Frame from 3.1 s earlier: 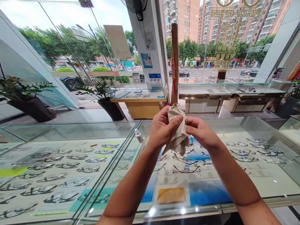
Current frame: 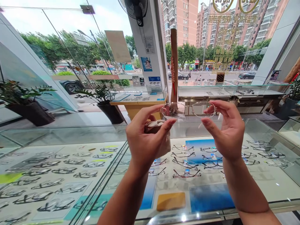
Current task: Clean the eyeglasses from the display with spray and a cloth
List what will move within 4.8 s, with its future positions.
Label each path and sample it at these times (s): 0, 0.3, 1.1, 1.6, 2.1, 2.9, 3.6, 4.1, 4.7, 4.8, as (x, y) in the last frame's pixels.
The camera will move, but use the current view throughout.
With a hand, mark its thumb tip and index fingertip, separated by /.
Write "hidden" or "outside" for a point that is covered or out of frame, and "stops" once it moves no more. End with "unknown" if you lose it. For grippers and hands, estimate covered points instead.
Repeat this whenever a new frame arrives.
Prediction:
left hand: (174, 118)/(165, 107) (172, 117)/(162, 104) (170, 114)/(159, 102) (171, 114)/(159, 104) (174, 116)/(161, 108) (176, 115)/(166, 105) stops
right hand: (200, 117)/(208, 103) (199, 117)/(205, 103) (202, 116)/(202, 102) (202, 115)/(203, 103) (199, 115)/(203, 102) (198, 115)/(204, 103) stops

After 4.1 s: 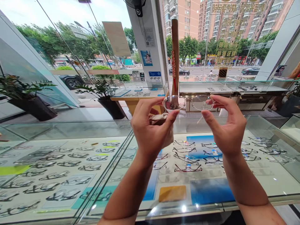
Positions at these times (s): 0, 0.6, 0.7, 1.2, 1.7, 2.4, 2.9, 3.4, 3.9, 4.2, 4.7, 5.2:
thin gold-rimmed eyeglasses: (188, 103) (189, 103) (189, 103) (189, 103) (188, 103) (188, 103) (187, 103) (185, 103) (189, 104) (184, 103) (180, 101) (183, 102)
left hand: (177, 109)/(167, 99) (179, 110)/(168, 100) (179, 110)/(168, 100) (179, 110)/(167, 100) (178, 110)/(167, 101) (177, 110)/(166, 101) (178, 111)/(166, 100) (178, 111)/(165, 100) (180, 110)/(166, 97) (176, 108)/(157, 94) (174, 107)/(153, 94) (176, 108)/(158, 96)
right hand: (202, 110)/(208, 97) (203, 109)/(209, 96) (202, 109)/(209, 96) (202, 109)/(209, 96) (203, 109)/(208, 96) (203, 110)/(209, 96) (202, 110)/(206, 96) (200, 109)/(205, 97) (198, 115)/(204, 101) (199, 111)/(204, 98) (208, 107)/(207, 98) (211, 106)/(209, 98)

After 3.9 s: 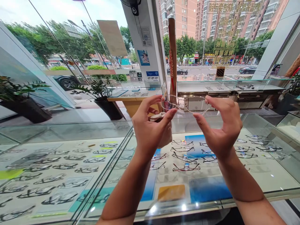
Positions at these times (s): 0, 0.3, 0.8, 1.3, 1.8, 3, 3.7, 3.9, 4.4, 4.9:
beige cleaning cloth: (165, 133) (159, 125) (159, 124) (164, 132) (161, 129) (168, 127) (172, 130) (173, 132) (174, 133) (175, 138)
thin gold-rimmed eyeglasses: (186, 104) (180, 102) (177, 100) (179, 101) (177, 101) (181, 103) (184, 105) (183, 105) (182, 105) (184, 106)
left hand: (177, 109)/(163, 97) (173, 107)/(154, 94) (171, 106)/(149, 94) (173, 108)/(155, 96) (171, 107)/(154, 96) (175, 110)/(153, 97) (180, 114)/(157, 95) (179, 112)/(158, 94) (178, 110)/(160, 95) (175, 109)/(165, 100)
right hand: (194, 114)/(201, 100) (196, 110)/(200, 97) (205, 106)/(203, 98) (207, 105)/(205, 97) (202, 103)/(201, 99) (209, 102)/(207, 102) (211, 100)/(205, 101) (210, 100)/(206, 101) (210, 100)/(205, 102) (204, 103)/(201, 103)

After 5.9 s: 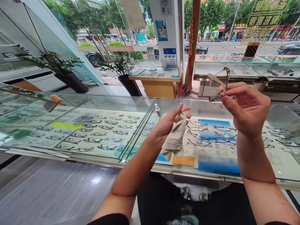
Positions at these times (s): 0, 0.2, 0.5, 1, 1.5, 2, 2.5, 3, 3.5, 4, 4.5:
beige cleaning cloth: (174, 137) (149, 136) (148, 133) (150, 133) (151, 134) (152, 134) (151, 134) (149, 133) (173, 125) (182, 133) (181, 137)
thin gold-rimmed eyeglasses: (221, 85) (180, 109) (171, 126) (170, 128) stops
black-rimmed eyeglasses: hidden (173, 119) (173, 119) (173, 119) (173, 119) (173, 119) (173, 118) (185, 110) (199, 111) (196, 117) (197, 118)
left hand: (183, 101)/(189, 108) (148, 108)/(149, 114) (150, 119)/(147, 120) (152, 120)/(150, 123) (153, 119)/(151, 123) (153, 119)/(152, 122) (152, 119)/(151, 123) (150, 119)/(148, 123) (175, 108)/(173, 112) (188, 115)/(186, 120) (194, 119)/(189, 121)
right hand: (221, 98)/(223, 97) (196, 109)/(196, 110) (177, 122)/(178, 125) (179, 123)/(180, 127) (178, 124)/(179, 128) (176, 119)/(177, 120) (174, 120)/(176, 116) (192, 111)/(189, 111) (203, 113)/(200, 111) (199, 118)/(196, 118) (200, 119)/(197, 118)

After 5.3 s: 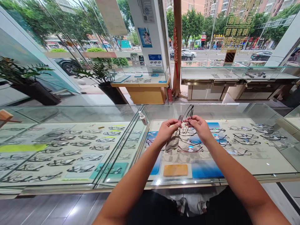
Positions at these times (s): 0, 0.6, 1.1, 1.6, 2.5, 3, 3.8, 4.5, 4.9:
beige cleaning cloth: (172, 141) (160, 133) (171, 130) (177, 131) (144, 126) (143, 135) (132, 137) stops
black-rimmed eyeglasses: (187, 121) (187, 121) (193, 115) (190, 116) (201, 111) (202, 113) (203, 115) (186, 124) (183, 126)
small white spray bottle: (143, 118) (143, 118) (143, 118) (143, 118) (143, 118) (143, 118) (156, 112) (170, 124) (172, 125)
left hand: (183, 123)/(180, 125) (160, 111)/(161, 113) (181, 126)/(181, 119) (184, 129)/(187, 125) (131, 109)/(134, 109) (147, 121)/(139, 119) (161, 112)/(160, 111) (168, 116)/(171, 127) (176, 120)/(173, 127)
right hand: (187, 119)/(188, 119) (189, 121)/(190, 124) (196, 115)/(194, 118) (194, 117)/(193, 120) (206, 112)/(204, 113) (204, 113)/(203, 114) (203, 114)/(201, 115) (184, 127)/(184, 129) (181, 131)/(183, 133)

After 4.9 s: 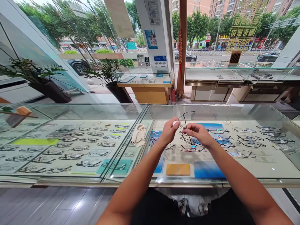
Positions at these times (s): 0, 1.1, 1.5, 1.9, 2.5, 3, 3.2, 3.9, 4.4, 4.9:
beige cleaning cloth: (139, 135) (139, 135) (139, 135) (139, 135) (139, 135) (139, 135) (133, 137) (147, 133) (145, 115) (179, 125)
black-rimmed eyeglasses: (187, 126) (193, 121) (193, 121) (195, 120) (195, 120) (195, 120) (195, 119) (196, 120) (196, 120) (199, 113)
small white spray bottle: (176, 124) (182, 129) (178, 125) (156, 112) (156, 117) (156, 118) (156, 118) (156, 118) (156, 118) hidden
left hand: (180, 120)/(177, 127) (188, 128)/(185, 130) (183, 123)/(180, 126) (160, 115)/(159, 112) (157, 120)/(156, 117) (147, 116)/(146, 113) (147, 124)/(143, 120) (143, 119)/(141, 118) (136, 106)/(143, 109) (178, 112)/(177, 121)
right hand: (184, 131)/(186, 133) (191, 123)/(191, 125) (192, 122)/(191, 124) (194, 120)/(194, 123) (193, 120)/(194, 123) (193, 120)/(194, 123) (193, 120)/(194, 123) (193, 120)/(194, 123) (194, 120)/(195, 122) (196, 112)/(197, 114)

